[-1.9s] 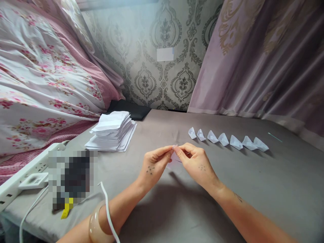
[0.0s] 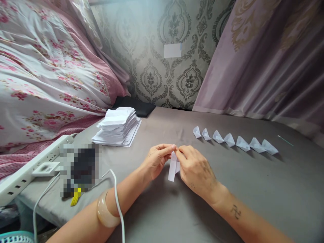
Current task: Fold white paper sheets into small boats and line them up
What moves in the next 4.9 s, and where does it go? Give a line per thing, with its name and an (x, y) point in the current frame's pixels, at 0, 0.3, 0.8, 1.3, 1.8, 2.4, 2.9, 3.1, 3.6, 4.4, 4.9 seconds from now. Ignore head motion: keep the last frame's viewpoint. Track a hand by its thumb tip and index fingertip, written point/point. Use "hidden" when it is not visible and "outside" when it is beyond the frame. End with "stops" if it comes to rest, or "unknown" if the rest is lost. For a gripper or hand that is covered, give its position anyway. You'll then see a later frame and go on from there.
white folded paper sheet: (174, 165) (176, 163) (175, 167) (177, 168) (189, 162) (180, 147) (179, 156) (178, 157) (179, 157) (180, 161) (180, 160)
left hand: (175, 146)/(175, 148) (178, 147)/(177, 150) (177, 150)/(175, 152) (178, 153)/(178, 153) (182, 159)/(189, 158) (182, 152)/(180, 152) (176, 146)/(176, 148) (176, 147)/(176, 148) (177, 147)/(178, 145) (175, 147)/(177, 145) (175, 146)/(176, 147)
right hand: (184, 158)/(173, 153) (183, 145)/(177, 151) (176, 151)/(175, 155) (178, 153)/(177, 156) (183, 153)/(186, 154) (184, 146)/(187, 145) (183, 150)/(182, 152) (183, 152)/(176, 150) (183, 153)/(174, 143) (180, 151)/(177, 147) (180, 151)/(176, 147)

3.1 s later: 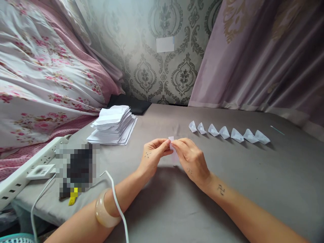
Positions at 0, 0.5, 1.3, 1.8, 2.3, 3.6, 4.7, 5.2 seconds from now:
white folded paper sheet: (173, 151) (174, 151) (174, 155) (174, 154) (175, 151) (174, 139) (173, 146) (172, 152)
right hand: (178, 147)/(171, 145) (177, 147)/(169, 138) (174, 145)/(171, 142) (175, 146)/(170, 141) (177, 146)/(168, 140) (177, 145)/(171, 143) (175, 144)/(172, 148) (173, 145)/(174, 151)

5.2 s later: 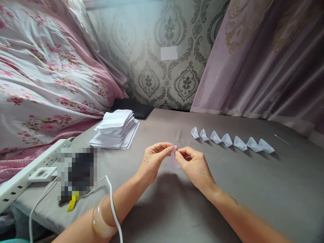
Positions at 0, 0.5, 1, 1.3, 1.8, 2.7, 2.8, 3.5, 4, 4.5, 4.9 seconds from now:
white folded paper sheet: (175, 159) (176, 162) (174, 162) (172, 162) (173, 165) (176, 166) (179, 163) (182, 161) (180, 159) (180, 154) (179, 157)
left hand: (174, 147)/(174, 147) (173, 148)/(172, 148) (172, 148)/(172, 149) (172, 148)/(172, 149) (173, 147)/(173, 150) (175, 149)/(175, 152) (175, 150)/(177, 152) (181, 158)/(180, 156) (179, 157)/(177, 158) (177, 154)/(178, 156) (177, 155)/(178, 157)
right hand: (176, 152)/(176, 158) (174, 152)/(174, 148) (173, 153)/(171, 147) (177, 155)/(168, 148) (180, 153)/(171, 151) (178, 151)/(175, 154) (182, 148)/(179, 152) (186, 148)/(183, 151) (182, 147)/(180, 150) (183, 147)/(176, 154) (185, 154)/(187, 162)

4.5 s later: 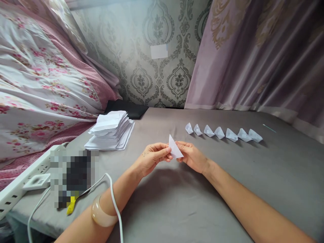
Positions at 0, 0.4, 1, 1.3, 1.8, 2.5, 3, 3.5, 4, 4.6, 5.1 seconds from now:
white folded paper sheet: (174, 148) (173, 152) (171, 149) (171, 146) (170, 150) (173, 149) (171, 149) (169, 153) (169, 157) stops
left hand: (171, 149)/(172, 151) (170, 150)/(172, 152) (169, 148)/(167, 149) (168, 146)/(164, 138) (168, 146)/(167, 147) (172, 151)/(168, 155) (168, 146)/(168, 149) (167, 148)/(168, 152) (165, 153)/(168, 156) (168, 160)/(166, 162) (163, 155)/(162, 159)
right hand: (176, 142)/(170, 149) (178, 148)/(180, 156) (176, 147)/(178, 150) (175, 144)/(176, 142) (174, 145)/(172, 142) (175, 141)/(172, 146) (176, 138)/(172, 146) (173, 150)/(172, 155) (174, 154)/(167, 153) (173, 161)/(170, 162) (175, 152)/(176, 157)

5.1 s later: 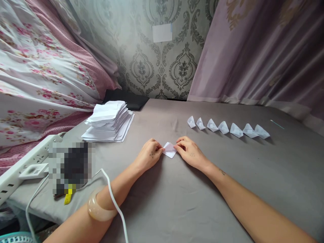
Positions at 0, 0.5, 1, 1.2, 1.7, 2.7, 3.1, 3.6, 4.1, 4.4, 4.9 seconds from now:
white folded paper sheet: (170, 150) (169, 150) (169, 150) (169, 151) (171, 152) (164, 155) (170, 138) (171, 143) (171, 148) stops
left hand: (163, 148)/(162, 153) (163, 149)/(161, 152) (162, 149)/(165, 151) (164, 150)/(164, 147) (171, 145)/(168, 143) (170, 140)/(166, 147) (171, 143)/(168, 145) (167, 144)/(167, 144) (166, 152)/(166, 156) (166, 149)/(165, 153) (165, 150)/(164, 152)
right hand: (176, 146)/(176, 152) (174, 147)/(177, 150) (174, 146)/(176, 147) (175, 148)/(176, 150) (173, 149)/(171, 149) (169, 150)/(169, 152) (176, 140)/(175, 141) (178, 143)/(176, 145) (177, 151)/(176, 155) (177, 147)/(178, 152) (176, 147)/(180, 150)

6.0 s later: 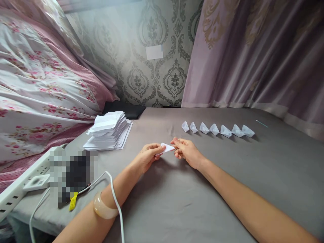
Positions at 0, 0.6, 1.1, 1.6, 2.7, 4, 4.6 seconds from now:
white folded paper sheet: (167, 148) (168, 146) (168, 145) (166, 146) (167, 141) (166, 143) (166, 146)
left hand: (167, 146)/(165, 152) (166, 146)/(165, 154) (168, 147)/(167, 151) (164, 143)/(164, 147) (165, 144)/(164, 146) (167, 146)/(164, 147) (169, 148)/(168, 143)
right hand: (173, 139)/(171, 145) (172, 141)/(174, 151) (172, 141)/(171, 149) (167, 145)/(166, 147) (168, 144)/(168, 144) (168, 145)/(169, 146) (167, 146)/(167, 146)

